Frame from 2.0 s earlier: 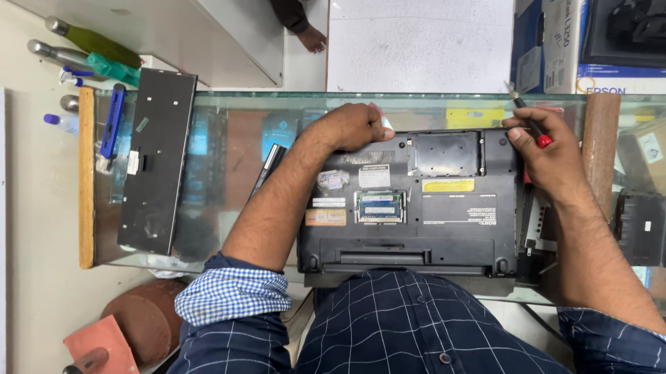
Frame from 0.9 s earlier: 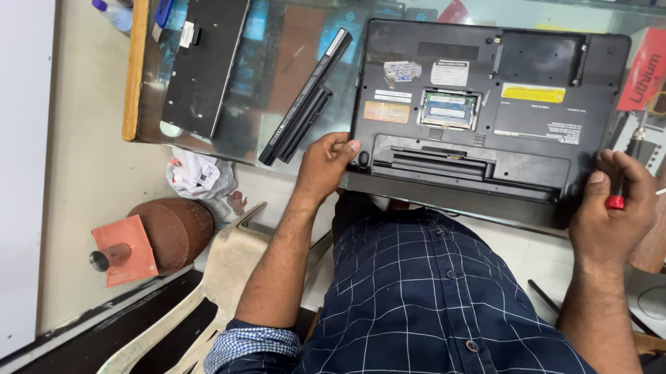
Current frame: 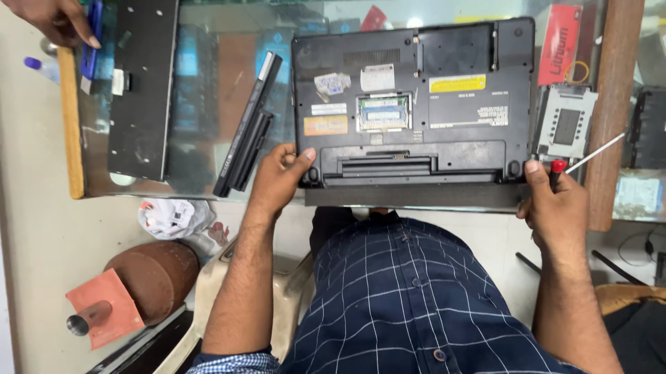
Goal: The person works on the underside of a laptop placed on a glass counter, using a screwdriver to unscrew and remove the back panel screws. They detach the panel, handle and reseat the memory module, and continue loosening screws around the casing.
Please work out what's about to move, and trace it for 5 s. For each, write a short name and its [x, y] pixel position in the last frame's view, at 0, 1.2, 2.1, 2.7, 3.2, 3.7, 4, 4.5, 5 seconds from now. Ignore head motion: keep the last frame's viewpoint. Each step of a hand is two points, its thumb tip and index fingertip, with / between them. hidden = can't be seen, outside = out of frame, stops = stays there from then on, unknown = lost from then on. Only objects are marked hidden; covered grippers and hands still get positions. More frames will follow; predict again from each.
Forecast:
black laptop: [413, 106] [426, 115] [418, 122] [421, 124] [424, 111] [425, 97] [426, 97] [424, 108] [422, 116]
black screwdriver with red cap: [557, 175] [445, 173] [452, 157] [559, 27] [512, 99] [480, 140] [495, 136] [510, 159] [500, 232]
left hand: [311, 153]/[307, 150] [367, 169]/[339, 134] [367, 44]/[354, 46] [366, 46]/[350, 51] [358, 104]/[354, 80] [347, 152]/[339, 131] [315, 155]/[304, 134] [301, 163]/[289, 137] [317, 148]/[298, 108]
right hand: [531, 165]/[526, 180] [444, 185]/[448, 153] [448, 165]/[453, 150] [515, 38]/[533, 39] [500, 101]/[513, 95] [468, 149]/[484, 135] [492, 146]/[499, 135] [512, 153]/[507, 149] [496, 234]/[531, 221]

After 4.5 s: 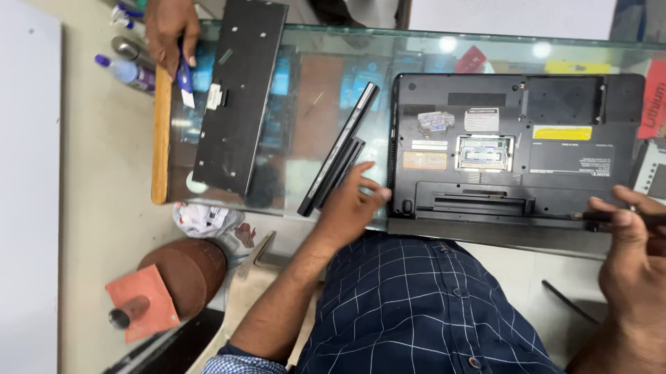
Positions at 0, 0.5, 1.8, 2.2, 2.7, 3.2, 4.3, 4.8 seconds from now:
black screwdriver with red cap: [622, 218] [605, 289] outside outside outside outside outside outside
left hand: [387, 193]/[372, 164] [401, 178]/[382, 136] [595, 189]/[635, 146] [616, 213]/[658, 161] [613, 216]/[653, 165] [617, 216]/[660, 164] outside/[661, 180] [646, 189]/[654, 183]
right hand: [628, 213]/[617, 207] [599, 291]/[645, 285] outside outside outside outside outside outside

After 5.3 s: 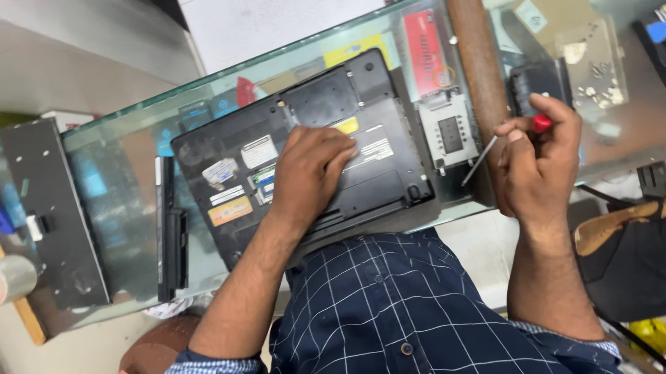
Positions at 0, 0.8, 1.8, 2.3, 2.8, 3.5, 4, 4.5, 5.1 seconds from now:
black laptop: [302, 162] [302, 162] [302, 162] [302, 162] [302, 162] [302, 162] [302, 156] [293, 154] [272, 147]
black screwdriver with red cap: [522, 127] [377, 204] [216, 262] [228, 236] [226, 204] [194, 196] [207, 183] [244, 170] [211, 131]
left hand: [354, 153]/[353, 144] [342, 217]/[333, 213] [234, 248]/[223, 246] [227, 233]/[219, 231] [225, 212]/[215, 208] [235, 212]/[202, 171] [246, 207]/[209, 168] [240, 212]/[201, 166] [200, 154]/[181, 126]
right hand: [520, 130]/[543, 104] [376, 199]/[408, 187] [224, 256]/[203, 246] [230, 230]/[221, 214] [234, 200]/[217, 176] [210, 195]/[169, 167] [221, 186]/[190, 156] [252, 170]/[236, 140] [226, 136]/[197, 99]

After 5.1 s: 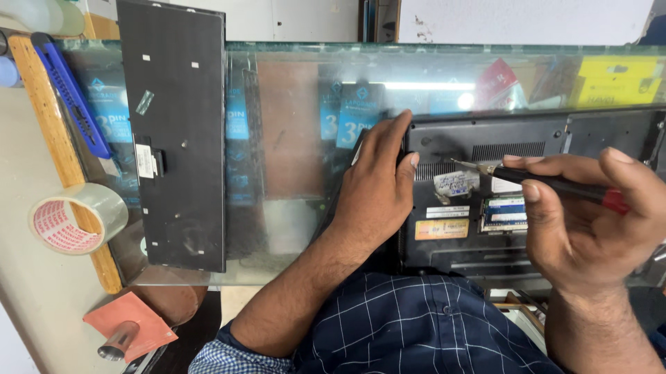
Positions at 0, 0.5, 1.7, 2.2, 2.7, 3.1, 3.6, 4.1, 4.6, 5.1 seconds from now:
black laptop: [539, 195] [529, 183] [523, 182] [530, 187] [534, 192] [537, 196] stops
black screwdriver with red cap: [546, 184] [480, 120] [439, 108] [442, 108] [444, 114] [447, 114] [451, 119] [453, 119] [452, 126] [444, 131]
left hand: [416, 158]/[404, 112] [416, 150]/[408, 108] [412, 145]/[403, 103] [413, 146]/[404, 105] [415, 148]/[407, 105] [419, 149]/[409, 107] [421, 152]/[412, 110] [422, 154]/[413, 112] stops
right hand: [536, 183]/[603, 159] [472, 124]/[513, 76] [428, 125]/[425, 78] [418, 119]/[438, 79] [428, 120]/[444, 80] [440, 130]/[455, 93] [430, 129]/[452, 89] [431, 129]/[451, 88] [437, 139]/[449, 95] [434, 150]/[446, 111]

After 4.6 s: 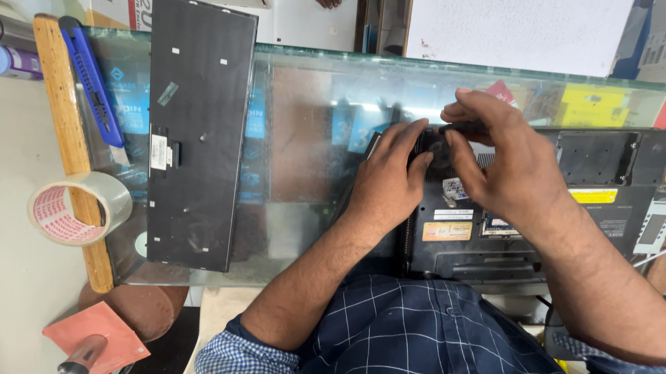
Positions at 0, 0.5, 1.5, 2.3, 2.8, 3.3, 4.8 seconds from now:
black laptop: [535, 206] [532, 199] [529, 190] [526, 178] [521, 175] [516, 174] [536, 180]
black screwdriver with red cap: [466, 127] [456, 133] [541, 164] [540, 174] [521, 161] [493, 158] [556, 157]
left hand: [429, 160]/[421, 122] [428, 162]/[423, 125] [444, 168]/[443, 149] [430, 157]/[422, 116] [427, 153]/[421, 127] [429, 156]/[421, 126] [441, 162]/[428, 126]
right hand: [450, 140]/[468, 98] [444, 152]/[460, 115] [526, 170]/[583, 128] [526, 189]/[585, 149] [505, 173]/[562, 131] [483, 171]/[523, 134] [540, 167]/[597, 134]

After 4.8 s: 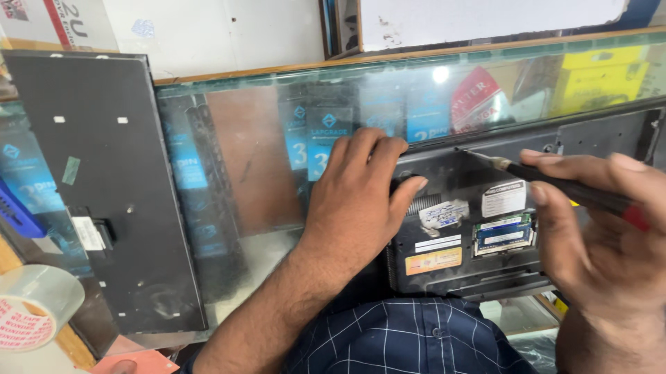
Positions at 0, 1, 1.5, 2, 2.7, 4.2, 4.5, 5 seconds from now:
black laptop: [536, 206] [532, 203] [523, 200] [518, 202] [521, 216] [562, 231] stops
black screwdriver with red cap: [560, 185] [506, 147] [503, 147] [498, 152] [490, 126] [661, 177] outside outside
left hand: [421, 187]/[400, 146] [418, 176]/[420, 139] [430, 148]/[421, 130] [428, 141]/[419, 122] [440, 149]/[428, 126] [464, 184]/[461, 169] [650, 203]/outside [638, 198]/outside
right hand: [540, 191]/[612, 160] [471, 166]/[509, 101] [479, 155]/[516, 102] [469, 153]/[508, 98] [463, 134]/[490, 77] [653, 185]/outside outside outside

